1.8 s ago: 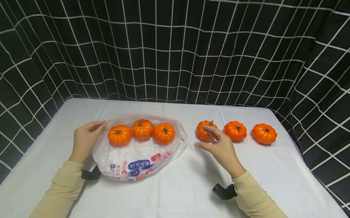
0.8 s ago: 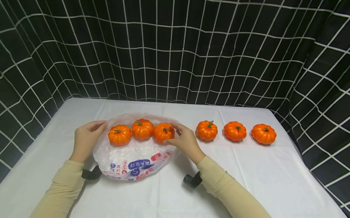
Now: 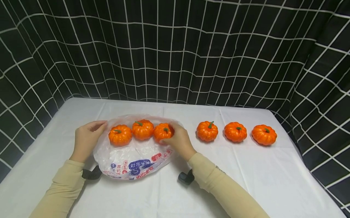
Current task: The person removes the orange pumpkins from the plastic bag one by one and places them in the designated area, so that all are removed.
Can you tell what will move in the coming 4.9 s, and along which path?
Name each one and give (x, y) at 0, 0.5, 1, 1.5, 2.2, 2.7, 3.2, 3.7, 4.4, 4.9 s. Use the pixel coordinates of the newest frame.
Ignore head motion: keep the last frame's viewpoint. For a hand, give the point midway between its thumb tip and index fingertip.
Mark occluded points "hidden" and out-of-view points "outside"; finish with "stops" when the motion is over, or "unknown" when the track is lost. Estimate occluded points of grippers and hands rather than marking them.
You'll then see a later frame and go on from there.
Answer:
small orange pumpkin: (164, 133) (164, 133) (164, 136) (175, 141) (197, 149) (208, 156) (212, 159) stops
right hand: (173, 129) (173, 129) (176, 133) (186, 138) (206, 145) (215, 150) (219, 153) (220, 154) (220, 154) (222, 148)

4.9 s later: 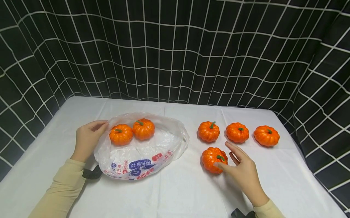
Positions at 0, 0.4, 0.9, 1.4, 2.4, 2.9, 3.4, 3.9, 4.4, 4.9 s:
small orange pumpkin: (144, 129) (144, 129) (144, 129) (144, 129) (144, 129) (143, 129) (143, 129) (145, 131) (151, 134) (161, 140)
right hand: (223, 148) (208, 141) (183, 136) (169, 131) (158, 128) (157, 126) (157, 126) (159, 128) (164, 131) (175, 137)

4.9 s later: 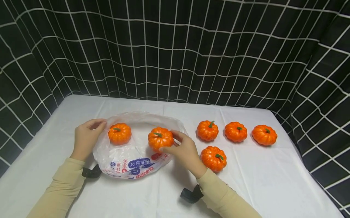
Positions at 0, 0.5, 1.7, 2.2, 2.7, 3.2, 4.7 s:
small orange pumpkin: (161, 139) (174, 140) (217, 141) (235, 145) (245, 151) (248, 155) (248, 158)
right hand: (174, 136) (187, 137) (228, 137) (244, 142) (253, 148) (255, 151) (256, 154)

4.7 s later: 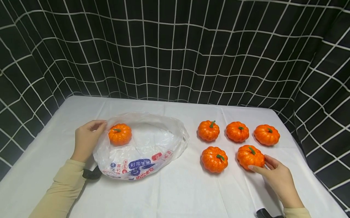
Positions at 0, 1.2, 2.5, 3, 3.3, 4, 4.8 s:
small orange pumpkin: (120, 134) (120, 134) (120, 134) (121, 134) (120, 134) (126, 136) (160, 137)
right hand: (258, 154) (188, 132) (139, 130) (135, 130) (134, 130) (140, 132) (172, 134)

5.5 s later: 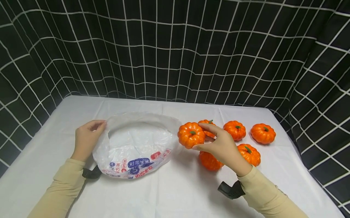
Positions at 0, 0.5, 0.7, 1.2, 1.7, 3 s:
small orange pumpkin: (191, 135) (214, 136) (223, 137) (244, 138) (264, 142) hidden
right hand: (202, 133) (222, 134) (230, 134) (249, 135) (267, 140) unknown

